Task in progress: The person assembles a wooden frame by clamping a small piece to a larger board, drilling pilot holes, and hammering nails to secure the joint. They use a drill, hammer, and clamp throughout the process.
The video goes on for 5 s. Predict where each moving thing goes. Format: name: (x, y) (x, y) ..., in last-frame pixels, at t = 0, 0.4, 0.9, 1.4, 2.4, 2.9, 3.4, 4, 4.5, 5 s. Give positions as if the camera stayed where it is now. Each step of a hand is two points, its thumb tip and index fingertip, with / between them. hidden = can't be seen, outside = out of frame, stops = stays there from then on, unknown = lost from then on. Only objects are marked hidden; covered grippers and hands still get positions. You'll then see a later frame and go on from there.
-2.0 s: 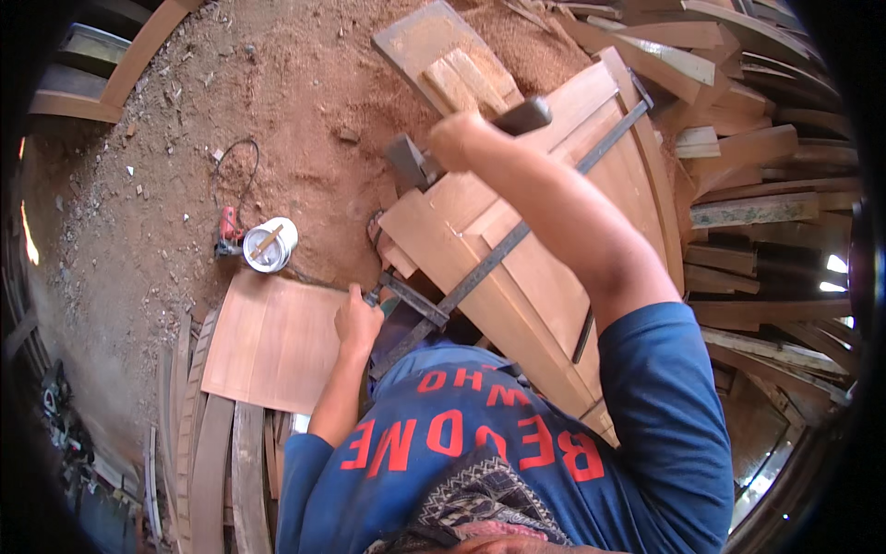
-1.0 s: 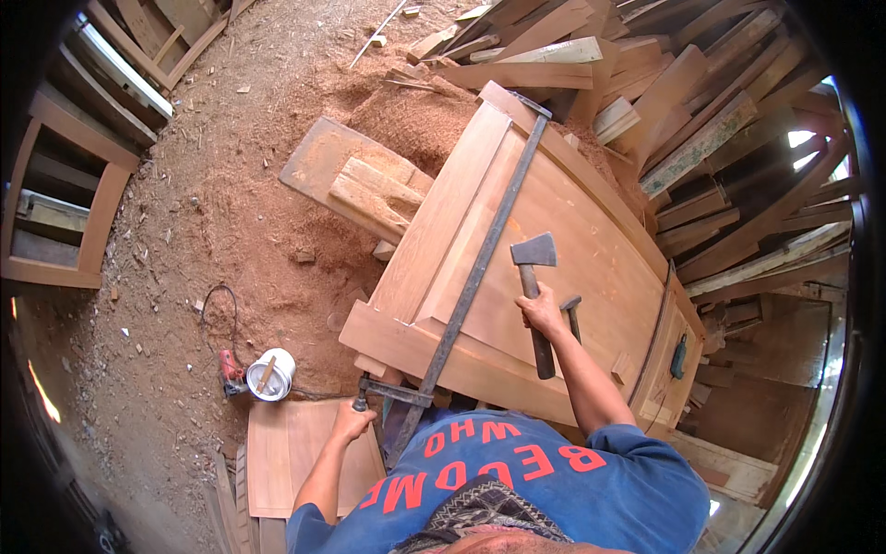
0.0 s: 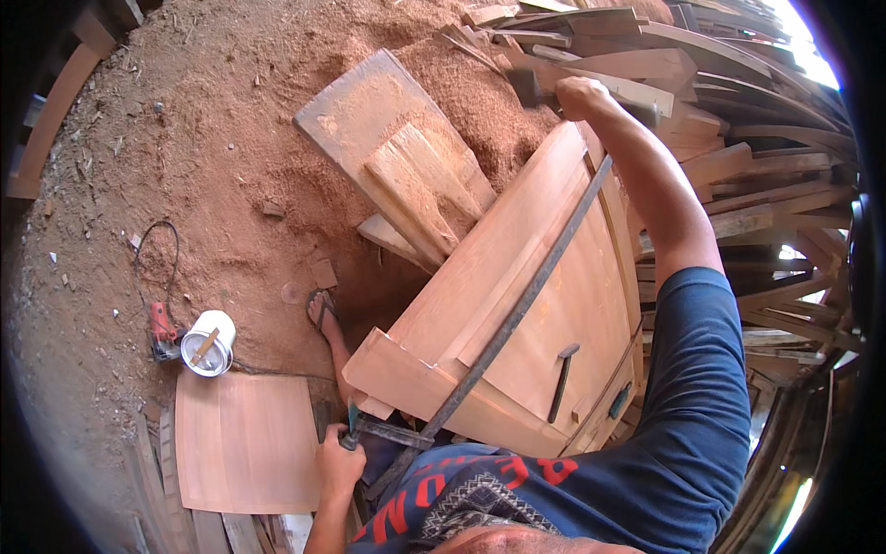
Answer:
hatchet with wooden handle: (554, 91) (540, 112) (549, 170) (547, 353) (541, 364) (541, 364) (541, 364) (541, 364) (532, 340) (551, 373)
long metal bar clamp: (515, 316) (501, 336) (498, 341) (467, 319) (476, 313) (480, 324) (452, 337) (478, 324) (465, 305) (473, 339)
left hand: (357, 443)/(345, 428) (358, 443)/(347, 431) (366, 447)/(366, 434) (330, 429)/(323, 423) (341, 414)/(337, 417) (337, 412)/(331, 402) (351, 419)/(323, 397) (350, 438)/(336, 422) (341, 434)/(332, 422) (357, 441)/(358, 430)
right hand: (575, 118)/(569, 105) (571, 139)/(562, 129) (570, 196)/(564, 185) (530, 348)/(536, 348) (478, 408)/(494, 392) (360, 439)/(367, 415) (306, 419)/(312, 410) (320, 447)/(319, 431) (514, 362)/(534, 349) (537, 391)/(540, 368)

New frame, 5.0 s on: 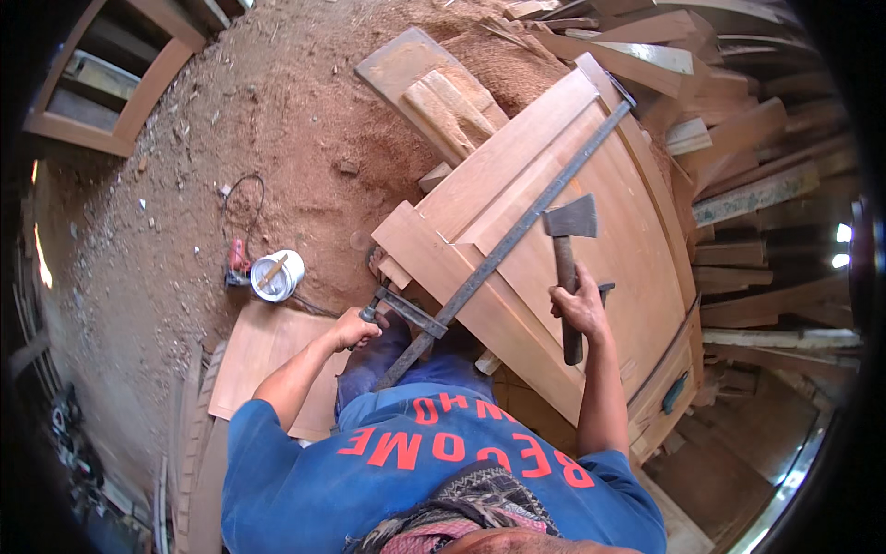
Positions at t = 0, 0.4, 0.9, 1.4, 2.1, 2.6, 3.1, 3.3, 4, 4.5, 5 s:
hatchet with wooden handle: (568, 270) (404, 80) (467, 144) (458, 144) (448, 174) (470, 185) (577, 286) stops
long metal bar clamp: (501, 249) (507, 266) (522, 266) (522, 263) (513, 264) (505, 260) (489, 230) (485, 233) (519, 219) (509, 231) (516, 222)
left hand: (381, 335)/(386, 329) (375, 322)/(369, 312) (389, 328)/(382, 317) (391, 337)/(391, 334) (387, 320)/(386, 318) (387, 327)/(383, 327) (366, 314)/(364, 311) (368, 319)/(363, 315) (377, 322)/(369, 316) (376, 322)/(370, 315) (375, 322)/(365, 303)
right hand: (554, 289)/(559, 271) (449, 86)/(423, 72) (486, 144)/(482, 144) (475, 151)/(471, 146) (464, 188)/(457, 179) (497, 210)/(494, 197) (570, 293)/(580, 286) (539, 263)/(531, 236) (476, 254)/(449, 239) (463, 261)/(453, 256) (465, 277)/(448, 257)

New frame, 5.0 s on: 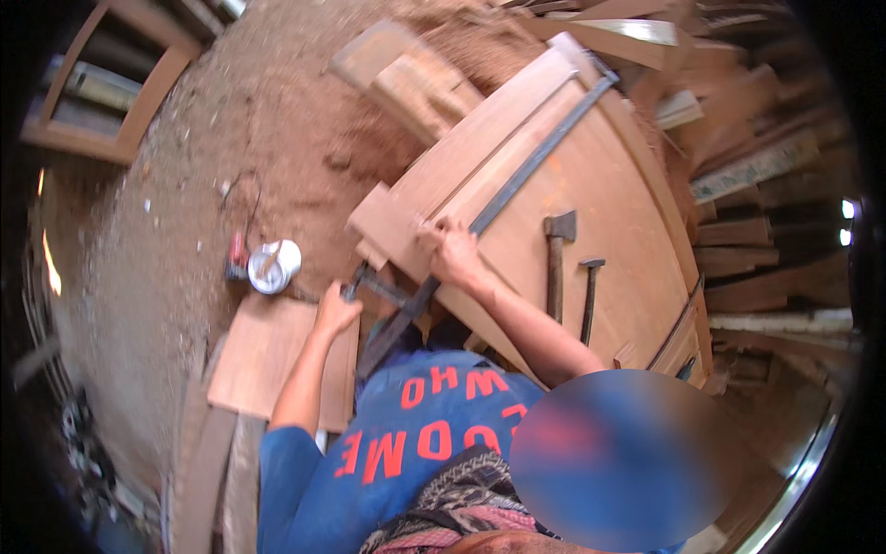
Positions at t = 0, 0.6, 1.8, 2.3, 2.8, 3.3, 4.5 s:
left hand: (357, 302)/(348, 285) (448, 146)/(426, 127) (446, 151)/(424, 138) (447, 151)/(425, 137) (447, 151)/(424, 138) (415, 137)/(390, 116) (317, 305)/(292, 282)
right hand: (440, 252)/(422, 234) (567, 109)/(576, 93) (559, 79)/(563, 63) (557, 75)/(555, 55) (554, 72)/(546, 46) (481, 241)/(457, 222) (458, 251)/(446, 230)

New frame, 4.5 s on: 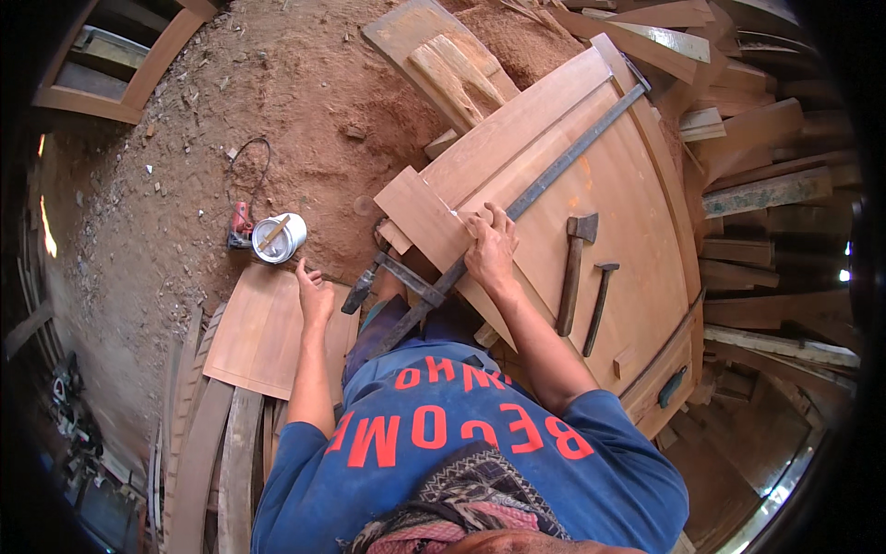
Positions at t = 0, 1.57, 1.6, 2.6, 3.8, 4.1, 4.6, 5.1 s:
long metal bar clamp: (519, 206) (519, 206) (519, 206) (519, 206) (481, 190) (499, 173) (517, 154) (500, 166)
left hand: (326, 284)/(301, 258) (297, 315)/(286, 298) (296, 311)/(285, 295) (329, 349)/(312, 332) (363, 276)/(359, 270) (362, 274)/(364, 268) (354, 258)/(349, 260) (344, 256)/(341, 259)
right hand: (481, 243)/(471, 220) (503, 72)/(510, 60) (512, 76)/(521, 66) (466, 224)/(465, 204) (537, 352)/(531, 347) (516, 389)/(515, 384) (499, 354)/(500, 348) (445, 413)/(442, 407)

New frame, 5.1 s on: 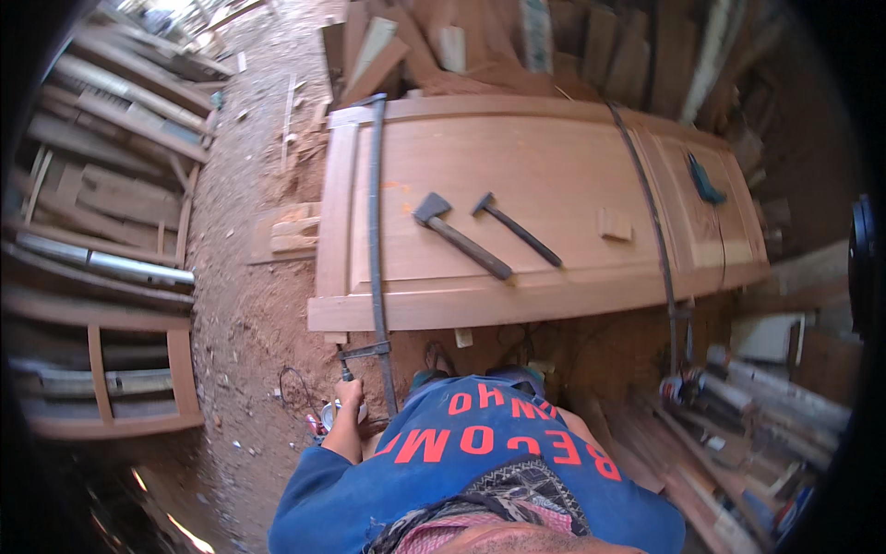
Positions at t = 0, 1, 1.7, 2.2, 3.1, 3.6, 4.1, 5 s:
teal electric drill: (703, 181) (703, 181) (703, 181) (700, 184) (774, 374) (662, 399) (591, 302) (346, 301)
left hand: (356, 380)/(357, 384) (514, 280)/(515, 257) (568, 271)/(571, 251) (560, 308)/(553, 291) (554, 276)/(557, 263) (516, 329)/(521, 318) (586, 298)/(576, 270) (363, 280)/(356, 288)
right hand: (546, 420)/(543, 418) (578, 422)/(575, 417) (716, 248)/(718, 243) (707, 202)/(706, 187) (754, 388)/(753, 399) (648, 419)/(648, 425) (602, 334)/(599, 318) (397, 312)/(400, 298)

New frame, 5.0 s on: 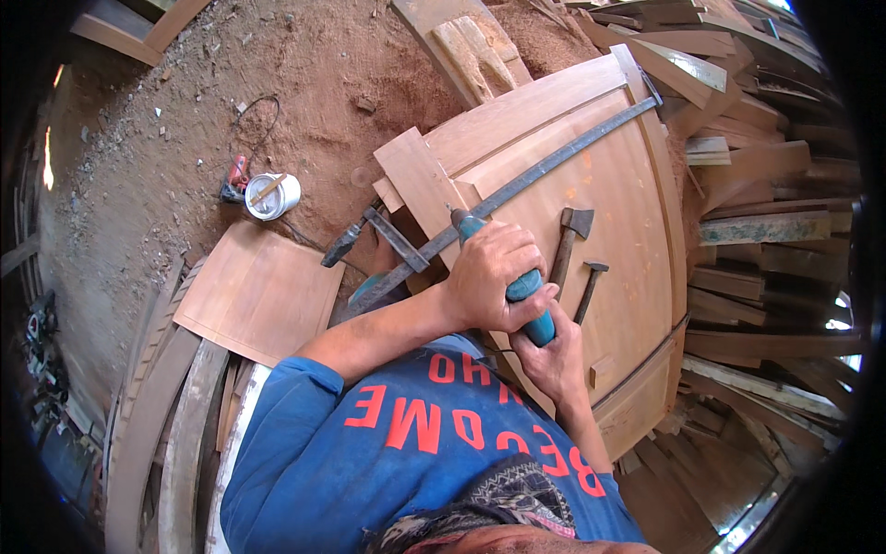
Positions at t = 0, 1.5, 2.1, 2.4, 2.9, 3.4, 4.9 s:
teal electric drill: (512, 277) (480, 186) (471, 180) (474, 177) (476, 176) (477, 175) (477, 182)
left hand: (549, 290)/(531, 277) (515, 192)/(499, 184) (501, 184)/(488, 173) (503, 181)/(488, 170) (503, 183)/(490, 170) (505, 182)/(493, 167) (493, 179)/(484, 169)
right hand: (514, 324)/(526, 309) (506, 260)/(520, 243) (511, 254)/(523, 233) (511, 251)/(524, 231) (514, 251)/(527, 230) (519, 247)/(526, 226) (514, 225)/(523, 214)

